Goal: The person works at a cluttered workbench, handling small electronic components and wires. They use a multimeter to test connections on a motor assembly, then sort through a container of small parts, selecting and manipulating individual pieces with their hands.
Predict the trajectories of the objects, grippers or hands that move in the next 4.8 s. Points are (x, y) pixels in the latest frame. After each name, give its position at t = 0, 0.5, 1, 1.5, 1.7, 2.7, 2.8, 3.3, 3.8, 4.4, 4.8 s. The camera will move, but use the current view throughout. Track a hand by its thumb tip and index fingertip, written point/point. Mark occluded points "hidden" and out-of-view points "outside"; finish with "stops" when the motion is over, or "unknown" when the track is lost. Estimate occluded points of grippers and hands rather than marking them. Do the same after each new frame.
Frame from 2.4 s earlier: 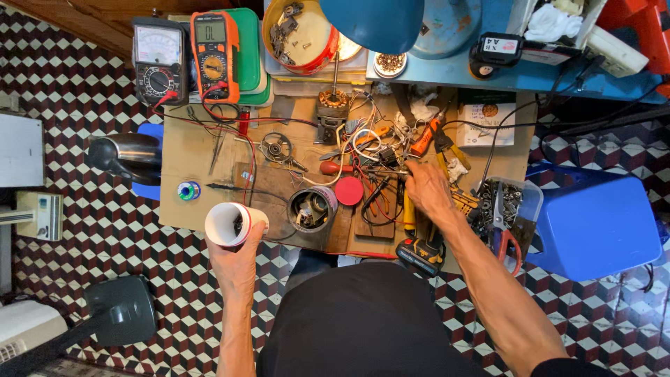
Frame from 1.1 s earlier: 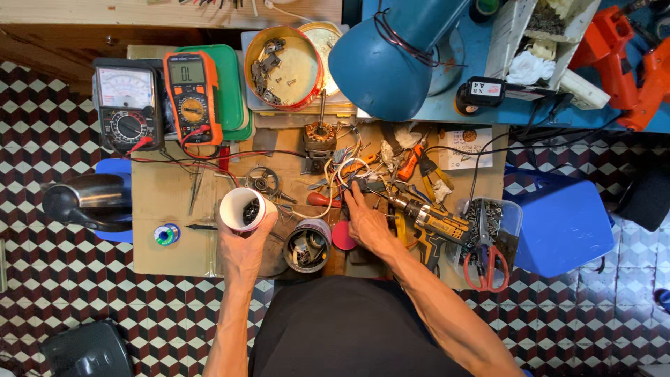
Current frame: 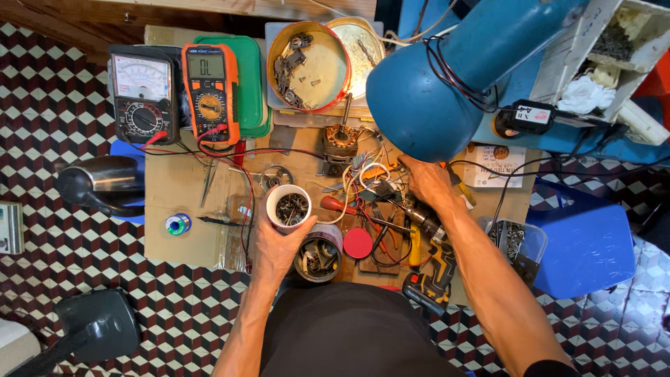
small white plastic cup of metal parts: (289, 207) (281, 209) (291, 208) (326, 184) (356, 181) (362, 190) (362, 189) (353, 192) (349, 196) stops
bent metal wire pick with loop handle: hidden hidden hidden (423, 181) (424, 224) (429, 221) (426, 208) (403, 212) (366, 202) (390, 208) (374, 211)
left hand: (314, 219)/(279, 188) (304, 219)/(268, 189) (314, 218)/(277, 185) (347, 201)/(313, 158) (369, 204)/(347, 153) (372, 210)/(356, 159) (372, 209)/(356, 158) (361, 214)/(347, 167) (363, 217)/(350, 171) (353, 221)/(339, 171) (358, 222)/(344, 174)
right hand: (413, 169)/(400, 155) (395, 190)/(390, 181) (409, 176)/(403, 173) (436, 199)/(440, 195) (432, 229)/(433, 215) (427, 219)/(422, 195) (426, 222)/(420, 196) (400, 204)/(392, 191) (358, 195)/(358, 182) (375, 204)/(378, 194) (367, 207)/(368, 193)

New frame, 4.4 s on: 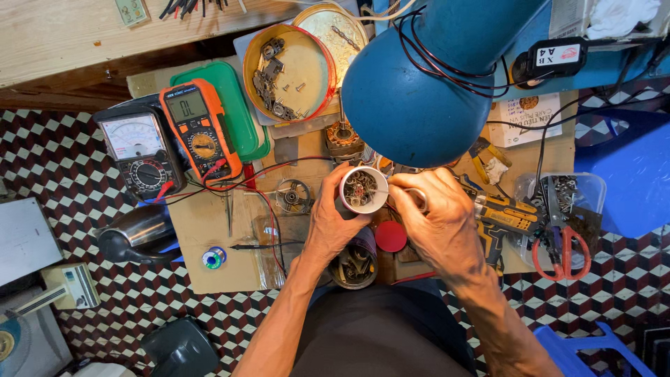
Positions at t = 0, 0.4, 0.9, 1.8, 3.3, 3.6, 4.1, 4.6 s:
small white plastic cup of metal parts: (363, 191) (368, 190) (369, 194) (371, 196) (370, 197) (371, 199) stops
bent metal wire pick with loop handle: (410, 195) (393, 202) (393, 211) (415, 216) (413, 210) (409, 209) (404, 213) (401, 210)
left hand: (375, 213)/(347, 164) (381, 213)/(352, 167) (382, 214)/(353, 169) (384, 217)/(356, 171) (383, 219)/(354, 172) (381, 220)/(356, 173) stops
right hand: (393, 195)/(393, 183) (384, 199)/(381, 185) (377, 207)/(374, 192) (401, 207)/(400, 191) (396, 204)/(394, 192) (393, 204)/(391, 193) (387, 208)/(386, 195) (384, 205)/(382, 194)

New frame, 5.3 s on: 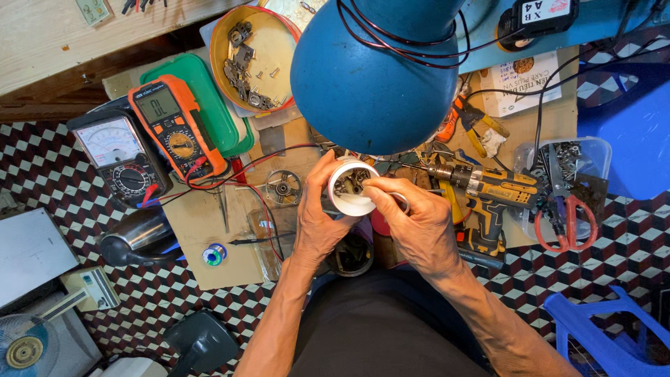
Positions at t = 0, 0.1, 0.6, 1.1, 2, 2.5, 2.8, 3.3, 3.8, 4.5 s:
small white plastic cup of metal parts: (353, 190) (352, 190) (350, 187) (350, 174) (289, 132) (290, 125) stops
bent metal wire pick with loop handle: (394, 198) (396, 198) (406, 194) (411, 185) (412, 169) (411, 155) (404, 154) (419, 159) (427, 159) (395, 159)
left hand: (369, 205)/(336, 161) (368, 205)/(336, 161) (366, 204)/(334, 160) (367, 193)/(330, 147) (307, 139)/(272, 120) (299, 146)/(259, 127) (320, 180)/(305, 120) (337, 164)/(350, 144) (337, 157)/(355, 149) (350, 184)/(350, 172)
right hand: (372, 195)/(369, 183) (375, 193)/(371, 182) (409, 184)/(395, 179) (429, 171)/(413, 168) (437, 154)/(421, 150) (440, 140)/(424, 136) (437, 136)/(420, 132) (452, 142)/(435, 135) (461, 144)/(445, 138) (375, 168)/(368, 163)

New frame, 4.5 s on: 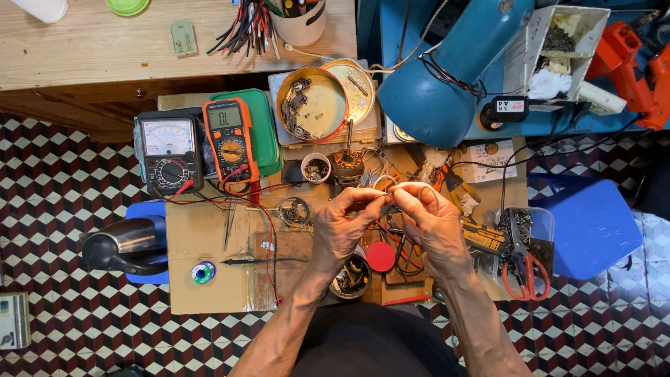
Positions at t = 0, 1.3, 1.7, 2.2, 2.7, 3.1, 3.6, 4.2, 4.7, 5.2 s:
bent metal wire pick with loop handle: (416, 188) (429, 202) (424, 208) (422, 209) (422, 207) (420, 207) (357, 178) (342, 195) (362, 190) (373, 198)
left hand: (380, 203)/(379, 196) (376, 202)/(388, 197) (380, 204)/(388, 197) (385, 209)/(388, 200) (395, 213)/(394, 199) (394, 210)/(394, 199) (316, 225)/(320, 223) (319, 199)/(328, 201) (322, 192)/(297, 168) (327, 190)/(307, 157)
right hand: (402, 192)/(395, 191) (409, 204)/(403, 194) (412, 203)/(404, 193) (410, 203)/(404, 195) (413, 203)/(407, 195) (412, 202)/(406, 195) (337, 176)/(336, 174) (326, 194)/(326, 194) (341, 189)/(347, 192) (355, 195)/(353, 196)

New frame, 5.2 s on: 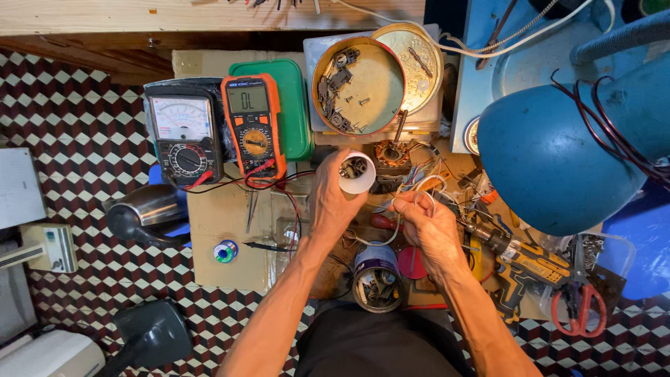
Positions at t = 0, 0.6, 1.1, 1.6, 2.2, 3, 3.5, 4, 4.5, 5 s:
small white plastic cup of metal parts: (356, 174) (400, 191) (415, 202) (421, 205) (418, 207) (410, 208) (404, 212) stops
bent metal wire pick with loop handle: (422, 209) (451, 230) (472, 233) (475, 233) (484, 232) (500, 245) (451, 230) (444, 227) (444, 227) (438, 228)
left hand: (365, 188)/(346, 149) (406, 207)/(390, 153) (428, 219)/(399, 170) (431, 219)/(413, 173) (433, 225)/(405, 175) (425, 227)/(395, 180) (421, 229)/(394, 185) stops
right hand: (399, 204)/(396, 202) (430, 218)/(428, 214) (449, 222)/(446, 215) (455, 218)/(451, 211) (458, 217)/(454, 209) (517, 238)/(485, 235) (438, 218)/(436, 209) (432, 215)/(429, 206) (432, 216)/(430, 205) (427, 217)/(424, 207)

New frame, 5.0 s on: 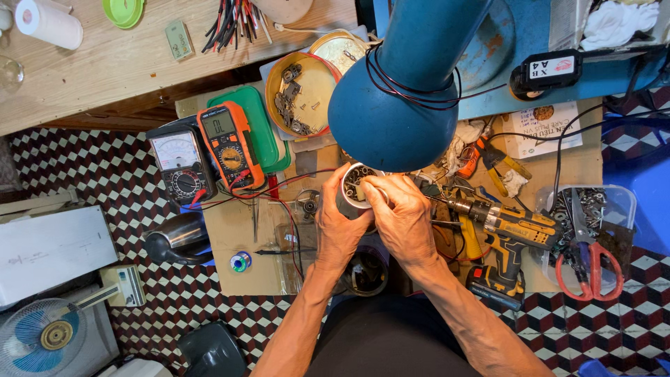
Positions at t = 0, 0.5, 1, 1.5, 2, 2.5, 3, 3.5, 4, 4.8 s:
small white plastic cup of metal parts: (357, 188) (353, 182) (343, 179) (316, 169) (323, 150) (310, 154) stops
bent metal wire pick with loop handle: (383, 196) (402, 191) (391, 184) (397, 173) (405, 164) (404, 177) (451, 200) (397, 181) (415, 172) (414, 182)
left hand: (379, 202)/(346, 166) (372, 195)/(336, 163) (362, 193)/(327, 163) (334, 172)/(299, 155) (333, 162)/(298, 135) (311, 174)/(337, 153) (342, 166)/(354, 165) (345, 171)/(378, 160) (371, 190)/(384, 168) (370, 184)/(386, 175)
right hand: (369, 187)/(367, 179) (397, 183)/(388, 177) (400, 176)/(387, 176) (414, 165)/(401, 164) (430, 158)/(418, 156) (426, 173)/(415, 167) (482, 172)/(456, 187) (382, 189)/(380, 177) (391, 174)/(387, 179) (389, 181)/(391, 191)

